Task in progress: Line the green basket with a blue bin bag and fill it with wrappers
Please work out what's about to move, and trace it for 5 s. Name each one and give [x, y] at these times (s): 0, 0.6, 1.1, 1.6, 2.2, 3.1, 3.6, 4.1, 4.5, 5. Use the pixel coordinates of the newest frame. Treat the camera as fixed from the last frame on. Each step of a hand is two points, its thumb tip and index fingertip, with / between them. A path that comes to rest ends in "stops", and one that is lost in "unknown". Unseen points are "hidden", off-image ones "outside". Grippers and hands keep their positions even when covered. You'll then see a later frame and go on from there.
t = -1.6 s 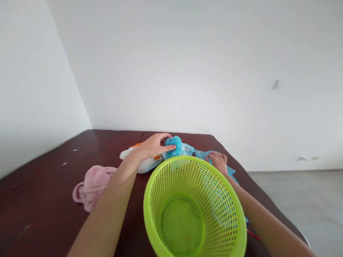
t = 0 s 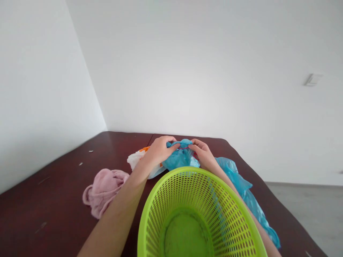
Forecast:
blue bag with red drawstring: [181, 156] [180, 155] [181, 153] [181, 152] [186, 152] [186, 149] [184, 146] stops
left hand: [180, 144]/[178, 146] [170, 147]/[171, 144] [169, 142]/[174, 139] [168, 130]/[168, 131] [160, 140]/[167, 137] [155, 129]/[150, 127] [153, 123]/[144, 120] [147, 120]/[146, 124] [153, 126]/[147, 121] [158, 128]/[146, 113]
right hand: [187, 145]/[190, 147] [192, 140]/[194, 145] [195, 140]/[199, 145] [198, 138]/[200, 145] [210, 137]/[213, 136] [218, 136]/[220, 139] [219, 135]/[218, 136] [226, 132]/[228, 139] [223, 133]/[225, 136] [222, 132]/[224, 137]

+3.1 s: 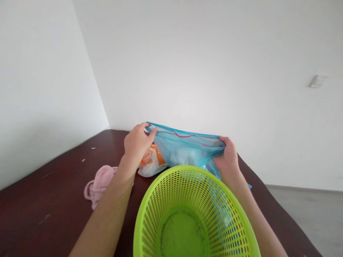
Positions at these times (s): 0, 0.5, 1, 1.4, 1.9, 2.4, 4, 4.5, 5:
blue bag with red drawstring: [185, 148] [183, 146] [184, 144] [184, 144] [182, 144] [179, 143] [181, 155] [190, 152] [207, 142]
crumpled white plastic wrapper: hidden hidden hidden hidden hidden hidden hidden [174, 136] [162, 127]
left hand: [156, 128]/[150, 126] [153, 122]/[145, 119] [147, 119]/[146, 123] [153, 125]/[147, 120] [158, 127]/[147, 112] unknown
right hand: [218, 137]/[219, 139] [218, 135]/[217, 136] [225, 133]/[227, 140] [223, 133]/[224, 137] [221, 132]/[223, 138] [201, 143]/[211, 130] [187, 169]/[187, 161] [196, 162]/[206, 141] [211, 144]/[228, 129]

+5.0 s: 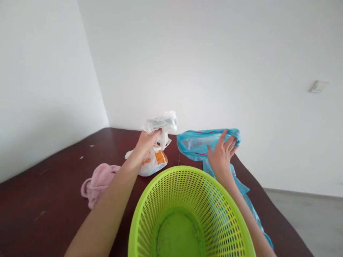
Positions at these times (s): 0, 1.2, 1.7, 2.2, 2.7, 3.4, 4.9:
blue bag with red drawstring: [206, 143] [193, 150] [197, 150] [190, 148] [172, 152] [175, 150] [172, 152]
crumpled white plastic wrapper: [162, 127] [174, 157] hidden hidden hidden hidden hidden
left hand: [164, 129]/[161, 123] [180, 148]/[185, 146] [167, 146]/[174, 139] [185, 159]/[187, 125] [167, 124]/[171, 125] [168, 124]/[170, 131] [164, 121]/[163, 132]
right hand: [210, 146]/[227, 131] [203, 144]/[205, 137] [222, 137]/[223, 138] [206, 155]/[198, 146] [196, 159]/[196, 152] [195, 149]/[191, 150] [198, 145]/[201, 148]

